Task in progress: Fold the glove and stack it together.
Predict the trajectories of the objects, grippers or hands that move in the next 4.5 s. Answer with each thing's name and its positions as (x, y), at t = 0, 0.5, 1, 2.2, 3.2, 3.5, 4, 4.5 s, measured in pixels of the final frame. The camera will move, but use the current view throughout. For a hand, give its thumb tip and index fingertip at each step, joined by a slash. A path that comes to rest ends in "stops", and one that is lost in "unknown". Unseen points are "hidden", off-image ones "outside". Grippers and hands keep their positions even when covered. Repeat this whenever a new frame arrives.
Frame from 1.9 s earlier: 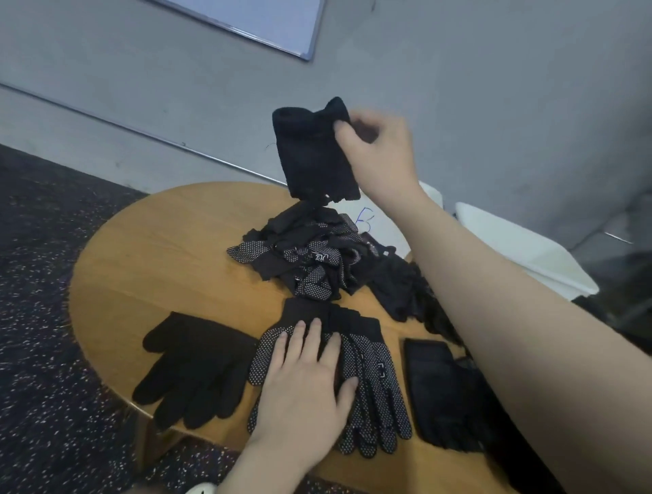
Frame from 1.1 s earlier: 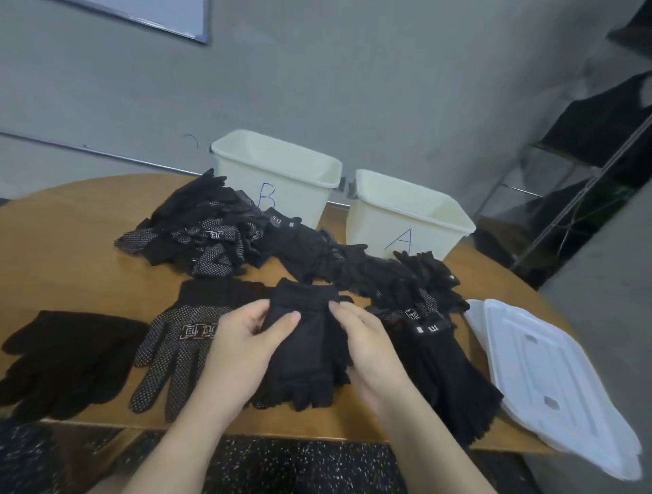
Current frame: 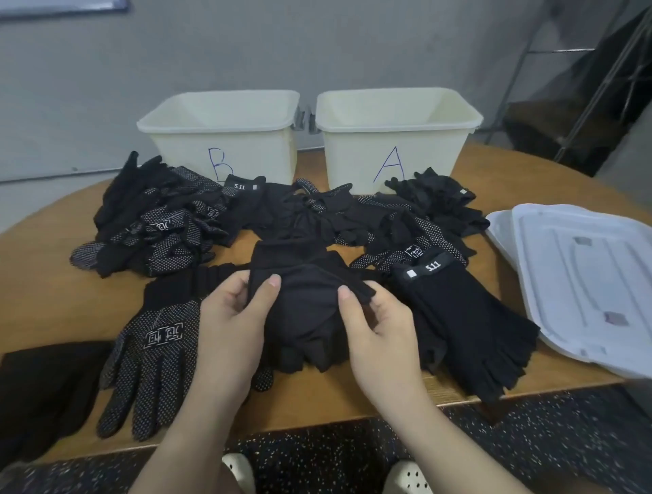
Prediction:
black fingerless glove: (306, 311) (323, 303) (324, 302) (314, 287) (299, 293) stops
left hand: (273, 279)/(283, 274) (289, 277)/(279, 273) (304, 294)/(288, 275) (315, 300)/(307, 257) (229, 332)/(237, 289) (146, 358)/(152, 313) (115, 355)/(122, 316) (77, 356)/(84, 331)
right hand: (343, 285)/(339, 308) (363, 266)/(362, 291) (353, 281)/(358, 291) (332, 299)/(320, 259) (295, 322)/(316, 272) (204, 365)/(215, 311) (142, 294)/(157, 294) (97, 267)/(106, 253)

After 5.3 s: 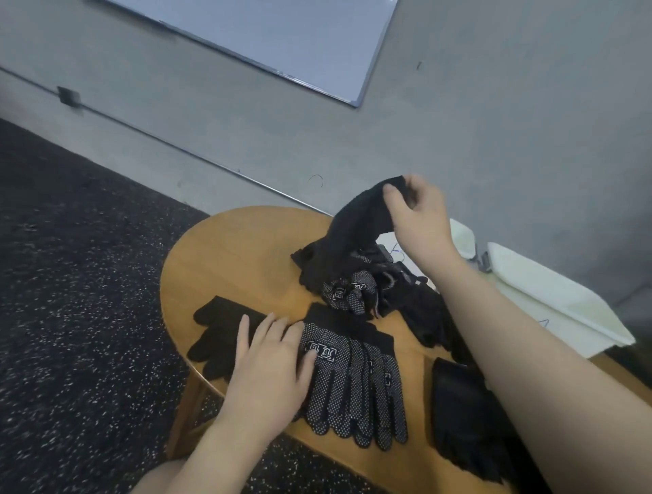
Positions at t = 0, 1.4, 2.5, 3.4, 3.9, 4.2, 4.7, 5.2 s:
black full-finger glove with dotted palm: (344, 234) (363, 385) (332, 344) (325, 350) (328, 344) stops
left hand: (314, 343)/(303, 316) (349, 366)/(351, 381) (287, 343)/(290, 349) (280, 345)/(283, 352) (274, 330)/(278, 339) (275, 333)/(275, 337) (306, 357)/(301, 359) (304, 360)/(300, 358)
right hand: (387, 187)/(388, 203) (393, 356)/(363, 359) (344, 313)/(352, 330) (339, 322)/(352, 335) (342, 315)/(350, 324) (341, 319)/(351, 332) stops

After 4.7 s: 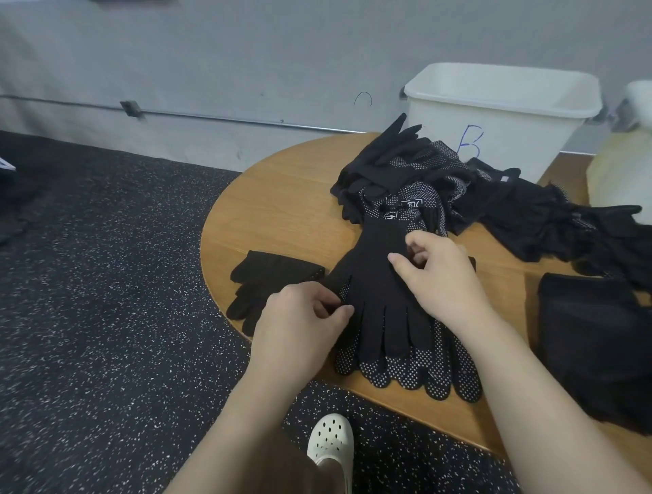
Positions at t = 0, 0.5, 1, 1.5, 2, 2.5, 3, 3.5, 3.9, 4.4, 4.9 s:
black full-finger glove with dotted palm: (379, 282) (380, 281) (380, 285) (379, 286) (378, 286) (381, 289) (389, 303) (389, 311) (386, 317) (377, 314) (385, 316)
left hand: (352, 300)/(344, 304) (351, 304)/(344, 303) (340, 298)/(338, 316) (335, 301)/(331, 312) (335, 287)/(322, 275) (351, 245)/(344, 239) (377, 261)/(368, 257) (383, 259)/(379, 264) (373, 260)/(371, 252) (354, 256)/(370, 246) (377, 251)/(371, 254)
right hand: (392, 252)/(410, 264) (390, 254)/(412, 267) (391, 257)/(408, 264) (391, 256)/(407, 266) (393, 260)/(403, 262) (393, 256)/(415, 237) (393, 267)/(419, 239) (400, 289)/(417, 282) (402, 302)/(414, 307) (401, 325)/(395, 316) (410, 309)/(423, 334)

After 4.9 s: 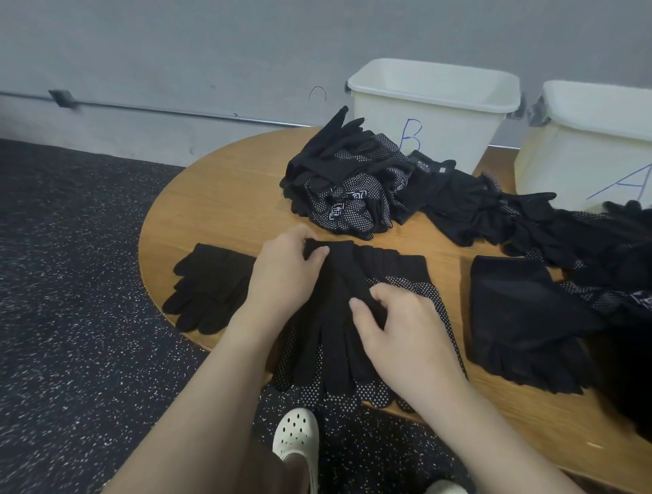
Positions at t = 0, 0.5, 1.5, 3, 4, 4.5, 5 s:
black full-finger glove with dotted palm: (332, 306) (334, 307) (339, 309) (322, 291) (335, 299) (332, 307) (328, 305)
left hand: (325, 243)/(319, 245) (324, 243)/(319, 249) (324, 244)/(308, 261) (300, 237)/(304, 255) (323, 247)/(320, 249) (318, 250)/(298, 247) (302, 276)/(279, 259)
right hand: (353, 296)/(366, 319) (352, 301)/(386, 345) (378, 322)/(402, 361) (360, 346)/(375, 390) (368, 345)/(387, 389) (366, 348)/(382, 383) (344, 345)/(358, 342)

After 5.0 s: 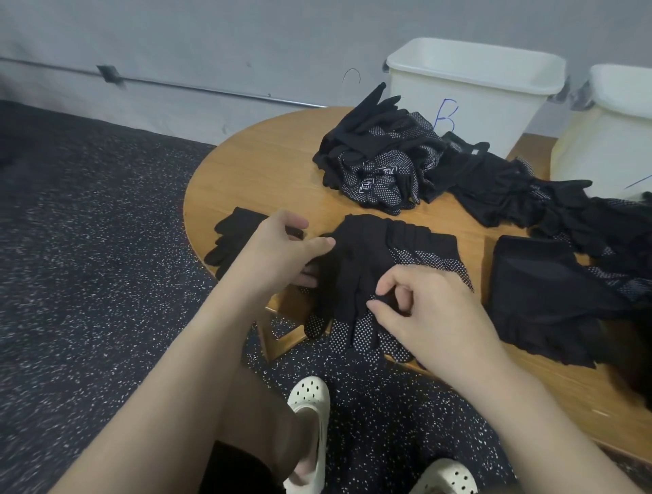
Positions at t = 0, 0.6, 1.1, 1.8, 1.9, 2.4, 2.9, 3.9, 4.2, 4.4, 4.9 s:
left hand: (332, 239)/(310, 225) (324, 278)/(302, 249) (335, 287)/(324, 283) (338, 300)/(326, 321) (334, 305)/(315, 330) (330, 316)/(310, 337) (348, 275)/(357, 262) (357, 287)/(355, 265) (355, 272)/(362, 269) (348, 276)/(358, 269) (345, 269)/(355, 269)
right hand: (367, 301)/(380, 300) (373, 291)/(377, 305) (363, 292)/(370, 295) (363, 286)/(363, 299) (368, 287)/(363, 302) (381, 295)/(385, 318) (395, 287)/(398, 288) (377, 303)/(388, 330) (389, 314)/(408, 337) (372, 334)/(384, 327) (366, 343)/(361, 342)

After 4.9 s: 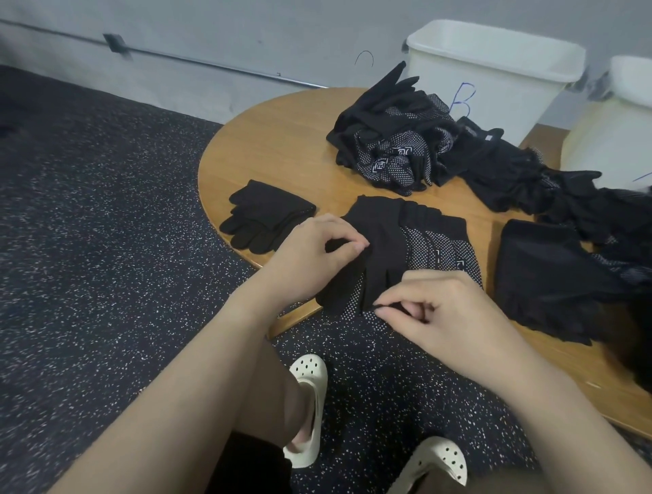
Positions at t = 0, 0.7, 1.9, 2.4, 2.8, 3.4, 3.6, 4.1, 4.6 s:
black full-finger glove with dotted palm: (374, 247) (358, 232) (361, 241) (359, 240) (357, 240) (346, 249) (342, 253) (364, 246) (365, 226)
left hand: (358, 242)/(367, 243) (317, 246)/(321, 244) (337, 263)/(331, 270) (333, 265)/(318, 282) (319, 277)/(314, 286) (361, 194)/(373, 184) (377, 211)/(379, 195) (376, 214)/(369, 203) (371, 188)/(369, 180)
right hand: (378, 310)/(372, 310) (343, 286)/(338, 269) (347, 300)/(341, 287) (348, 300)/(340, 285) (348, 300)/(340, 286) (354, 256)/(347, 226) (350, 262)/(343, 226) (316, 331)/(305, 297) (377, 271)/(365, 254)

